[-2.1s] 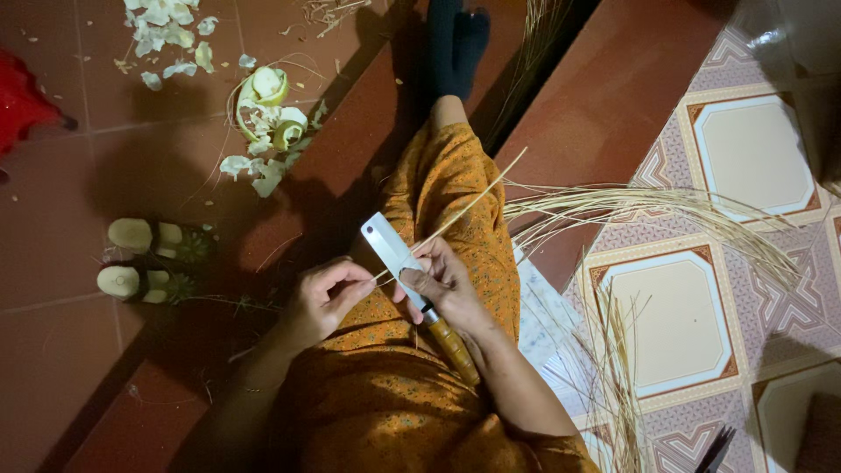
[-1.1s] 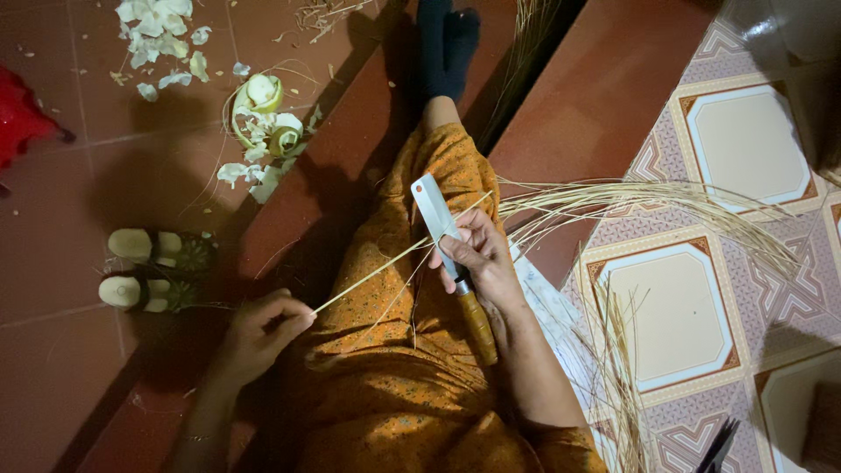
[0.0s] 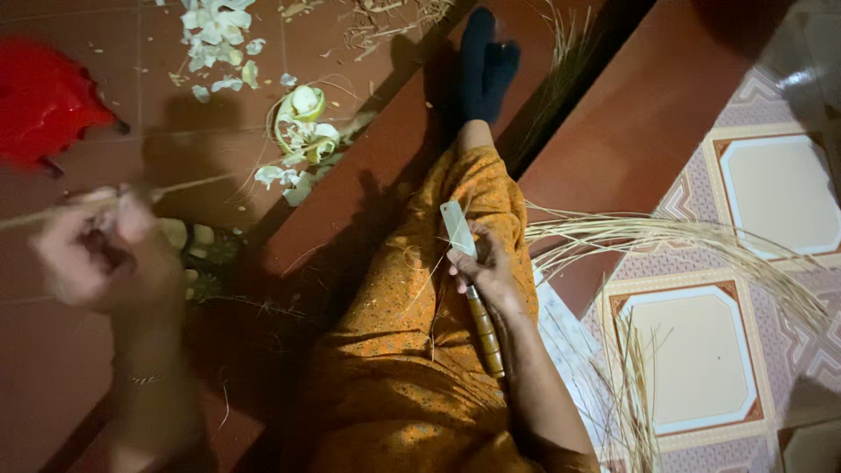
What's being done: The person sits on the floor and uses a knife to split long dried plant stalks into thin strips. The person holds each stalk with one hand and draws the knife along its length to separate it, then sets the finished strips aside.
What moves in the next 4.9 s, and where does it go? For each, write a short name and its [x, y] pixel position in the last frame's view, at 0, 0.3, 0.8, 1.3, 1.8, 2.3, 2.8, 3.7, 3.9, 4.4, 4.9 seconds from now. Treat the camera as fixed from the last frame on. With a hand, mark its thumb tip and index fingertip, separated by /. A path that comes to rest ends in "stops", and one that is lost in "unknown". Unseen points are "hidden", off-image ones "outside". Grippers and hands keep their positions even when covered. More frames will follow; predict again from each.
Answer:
knife with wooden handle: [473, 289] [453, 293] [433, 305] [439, 291] [482, 279] [473, 298] [440, 304] [459, 288] [434, 300] [449, 298] [465, 292]
long dried plant stalk: [112, 201] [229, 187] [311, 212] [423, 222] [466, 207] [430, 239] [437, 251] [418, 261] [409, 267] [401, 278] [387, 287]
left hand: [130, 194]/[112, 202] [192, 187]/[183, 195] [287, 211]/[286, 212] [378, 257]/[374, 227] [337, 317]/[325, 268] [388, 255]/[392, 247] [400, 270]/[407, 265] [351, 302]/[358, 296] [378, 286]/[383, 281] [373, 295]/[374, 301] [345, 311]/[348, 316]
right hand: [453, 246]/[458, 226] [431, 262]/[442, 228] [417, 269]/[411, 230] [430, 252]/[423, 224] [485, 235]/[478, 210] [471, 254]/[463, 236] [429, 272]/[428, 261] [452, 256]/[457, 248] [423, 272]/[427, 262] [438, 268]/[442, 260] [461, 259]/[466, 253]

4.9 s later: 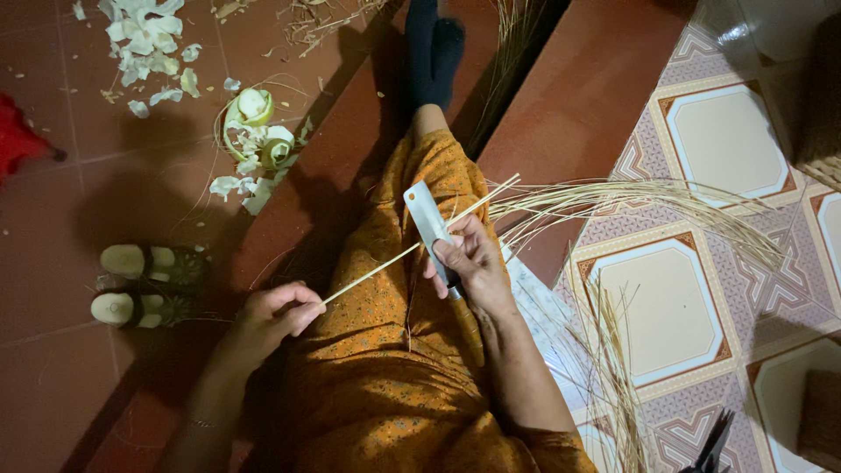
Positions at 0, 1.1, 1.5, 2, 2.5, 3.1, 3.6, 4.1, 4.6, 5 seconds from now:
knife with wooden handle: [447, 276] [428, 293] [431, 290] [445, 272] [402, 294] [432, 286] [470, 276] [451, 282] [460, 282] [448, 305]
long dried plant stalk: [361, 279] [375, 280] [360, 289] [309, 306] [253, 269] [321, 259] [352, 290] [389, 277] [387, 279] [379, 253]
left hand: [317, 309]/[321, 314] [361, 292]/[361, 293] [345, 301]/[346, 303] [287, 322]/[290, 322] [240, 288]/[246, 275] [314, 263]/[318, 258] [352, 295]/[356, 285] [403, 273]/[405, 268] [408, 279]/[411, 273] [387, 257]/[391, 250]
right hand: [439, 241]/[444, 234] [416, 263]/[420, 255] [422, 257]/[426, 252] [439, 234]/[441, 230] [384, 261]/[389, 229] [415, 244]/[406, 227] [458, 242]/[465, 212] [433, 257]/[444, 223] [445, 251]/[453, 226] [428, 272]/[432, 244]

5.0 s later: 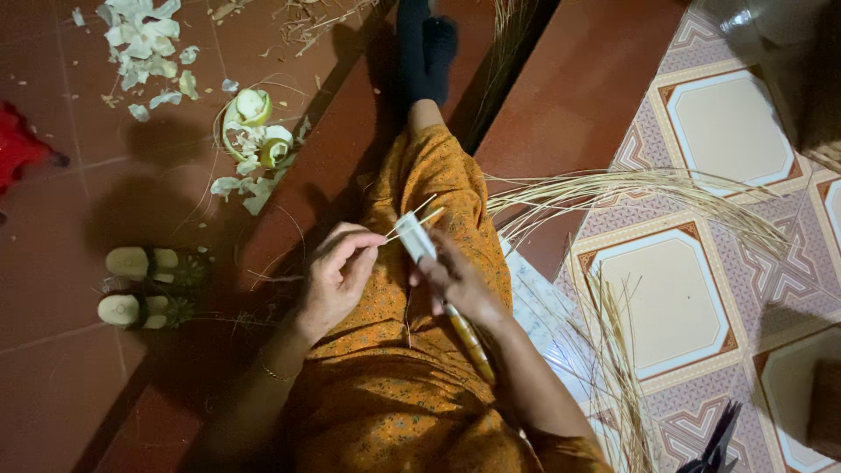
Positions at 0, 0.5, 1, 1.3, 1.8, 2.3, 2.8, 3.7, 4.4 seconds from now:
knife with wooden handle: [444, 298] [452, 314] [435, 326] stops
long dried plant stalk: [368, 247] [373, 256] [361, 280] [377, 345] [491, 450] [461, 353] [470, 311] [419, 263] [432, 244]
left hand: [375, 251]/[379, 243] [398, 259]/[404, 250] [439, 360]/[455, 357] [432, 435]/[445, 433] [412, 389]/[412, 375] [414, 330]/[409, 327] [407, 307]/[409, 304] [407, 264]/[412, 261] [418, 247]/[426, 242]
right hand: [421, 264]/[424, 236] [407, 325]/[410, 274] [498, 345]/[484, 341] outside [583, 395]/[563, 392] [547, 253]/[538, 262] [544, 202]/[529, 213] [531, 198]/[494, 201] [456, 212]/[450, 217]

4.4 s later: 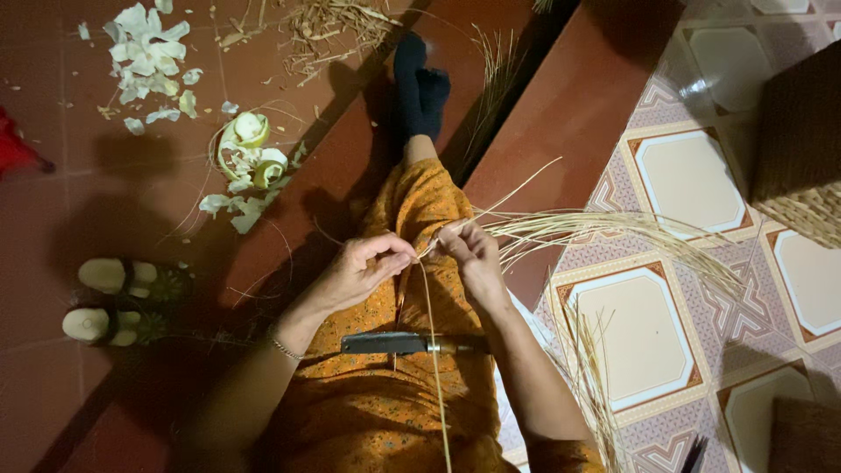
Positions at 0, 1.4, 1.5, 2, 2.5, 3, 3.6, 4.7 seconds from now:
long dried plant stalk: [422, 260] [410, 231] [408, 226] [407, 232] [405, 225] [392, 215] [413, 237] [436, 398]
left hand: [410, 262]/[416, 258] [405, 222]/[407, 222] [406, 223]/[410, 223] [409, 234]/[410, 232] [409, 232]/[406, 228] [392, 206]/[395, 209] [396, 242]/[396, 237] [415, 414]/[403, 393]
right hand: [445, 232]/[439, 236] [413, 208]/[406, 217] [410, 202]/[405, 213] [404, 196]/[399, 197] [403, 185]/[397, 189] [385, 191]/[378, 200] [418, 219]/[417, 181] [449, 367]/[494, 343]

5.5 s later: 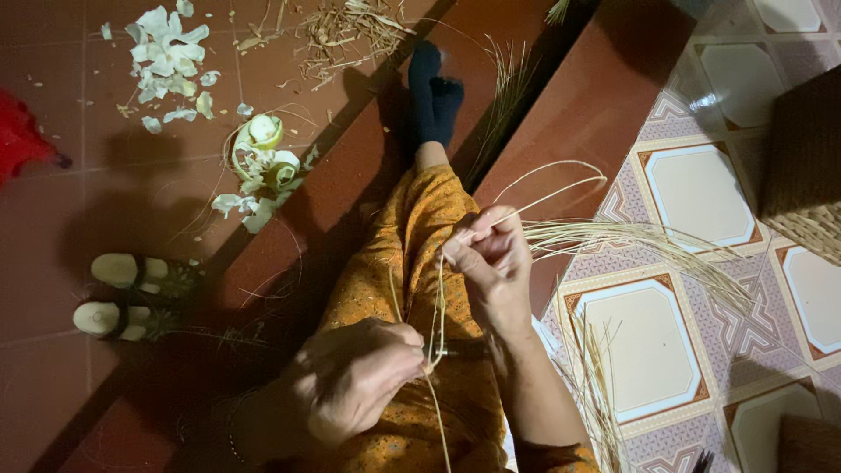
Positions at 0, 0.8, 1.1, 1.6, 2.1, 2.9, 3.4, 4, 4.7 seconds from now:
long dried plant stalk: [440, 296] [485, 202] [491, 198] [477, 207] [409, 148] [342, 91] [8, 54] [286, 153] [500, 247]
left hand: [424, 355]/[427, 344] [364, 430]/[355, 428] [367, 323]/[376, 308] [404, 268]/[402, 273] [337, 208]/[343, 206] [149, 141]/[154, 141] outside [284, 212]/[290, 167] [336, 286]/[342, 283]
right hand: [450, 245]/[477, 227] [494, 193]/[511, 182] [475, 209]/[486, 194] [457, 220]/[462, 202] [476, 223]/[480, 207] [559, 218]/[567, 204] [625, 222]/[623, 218] [351, 252]/[346, 216] [511, 240]/[500, 237]

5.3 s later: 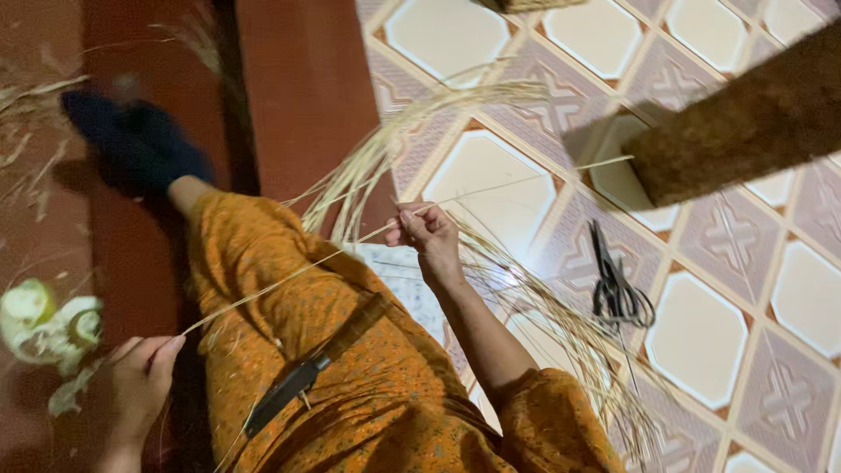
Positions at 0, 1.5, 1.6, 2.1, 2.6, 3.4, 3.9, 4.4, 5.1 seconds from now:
knife with wooden handle: [319, 363] [319, 363] [319, 363] [319, 363] [319, 363] [329, 333] [339, 340] [336, 350] [324, 343]
bundle of thin split strips: [552, 313] [553, 311] [547, 304] [542, 308] [574, 275] [550, 264] stops
left hand: [179, 336]/[179, 336] [275, 304]/[277, 295] [266, 309]/[268, 301] [275, 308]/[275, 301] [276, 298]/[278, 290] [332, 179]/[331, 185] [345, 178]/[346, 179] [337, 175]/[340, 169] [305, 163]/[310, 159]
right hand: [408, 214]/[404, 213] [489, 296]/[514, 243] [470, 296]/[502, 240] [488, 289]/[488, 249] [525, 246]/[543, 225] [318, 352]/[290, 321] [317, 375]/[284, 345] [315, 383]/[281, 363] [335, 355]/[294, 345]

